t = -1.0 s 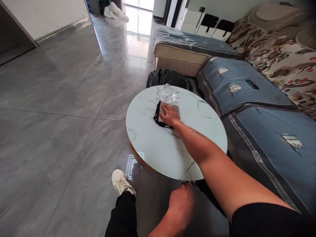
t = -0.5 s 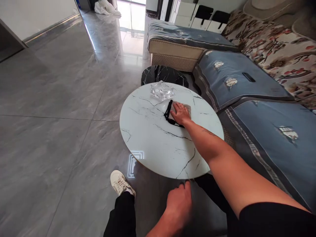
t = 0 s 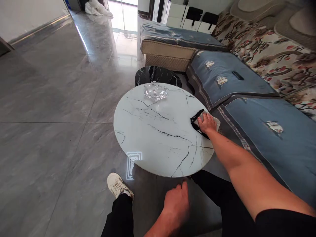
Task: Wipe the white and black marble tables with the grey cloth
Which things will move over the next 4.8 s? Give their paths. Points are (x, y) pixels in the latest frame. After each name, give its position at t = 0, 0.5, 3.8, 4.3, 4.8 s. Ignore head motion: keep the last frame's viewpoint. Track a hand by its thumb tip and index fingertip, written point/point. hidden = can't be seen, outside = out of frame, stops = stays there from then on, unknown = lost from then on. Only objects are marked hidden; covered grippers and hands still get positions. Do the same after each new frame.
grey cloth with black trim: (205, 124) (206, 127) (139, 112) (146, 122) (131, 138)
left hand: (187, 204)/(184, 182) (186, 209)/(184, 177) (187, 193)/(184, 176) (185, 195)/(184, 183) (183, 195)/(184, 188)
right hand: (199, 117)/(204, 114) (200, 121)/(205, 117) (130, 109)/(132, 102) (134, 120)/(138, 111) (119, 141)/(119, 128)

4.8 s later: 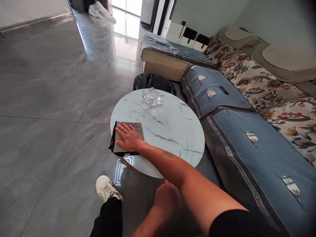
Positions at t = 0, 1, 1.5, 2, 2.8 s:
grey cloth with black trim: (127, 138) (171, 151) (128, 150) (144, 161) (188, 154)
left hand: (173, 195)/(174, 189) (175, 201)/(173, 180) unknown
right hand: (116, 141)/(117, 128) (161, 149)/(163, 138) (115, 162)/(113, 146) (136, 170)/(132, 157) (184, 153)/(181, 144)

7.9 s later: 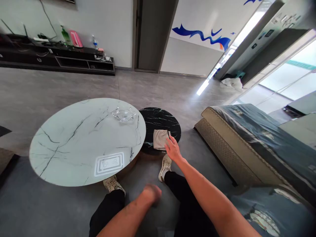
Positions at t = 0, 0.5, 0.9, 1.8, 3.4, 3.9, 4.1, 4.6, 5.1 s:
grey cloth with black trim: (161, 140) (151, 145) (162, 138) (177, 135) (151, 112) (172, 119) (168, 120) (150, 124) (177, 128)
left hand: (161, 206)/(161, 199) (164, 201)/(165, 192) (162, 193)/(164, 187) (159, 197)/(160, 190) unknown
right hand: (165, 145)/(166, 139) (145, 145)/(145, 138) (160, 139)/(160, 133) (173, 134)/(176, 130) (148, 111)/(149, 108) (171, 117)/(172, 114) (165, 119)/(167, 115) (144, 124)/(143, 119) (176, 127)/(177, 123)

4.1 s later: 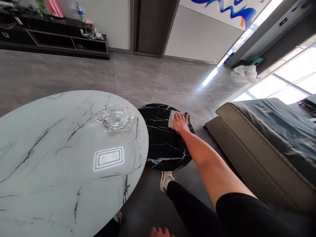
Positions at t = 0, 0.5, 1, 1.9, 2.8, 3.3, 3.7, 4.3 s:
grey cloth with black trim: (177, 120) (152, 127) (188, 133) (156, 152) (185, 157) (156, 155) stops
right hand: (174, 119)/(175, 114) (145, 128)/(143, 121) (188, 131)/(189, 126) (147, 154)/(147, 142) (184, 160)/(181, 149) (147, 159)/(147, 147) (148, 162)/(147, 149) (150, 166)/(146, 152)

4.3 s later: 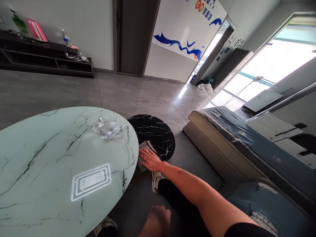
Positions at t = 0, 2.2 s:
grey cloth with black trim: (147, 155) (165, 126)
left hand: (167, 236)/(166, 218) (163, 217)/(163, 217)
right hand: (141, 164)/(137, 154) (163, 124)/(165, 123)

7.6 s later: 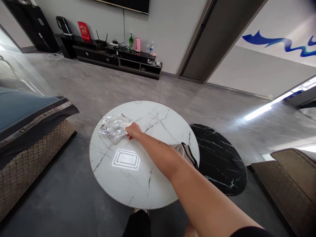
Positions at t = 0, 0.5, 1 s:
grey cloth with black trim: (184, 155) (179, 163) (178, 160)
right hand: (125, 129)/(127, 131) (178, 165)/(175, 151) (169, 162)/(167, 148)

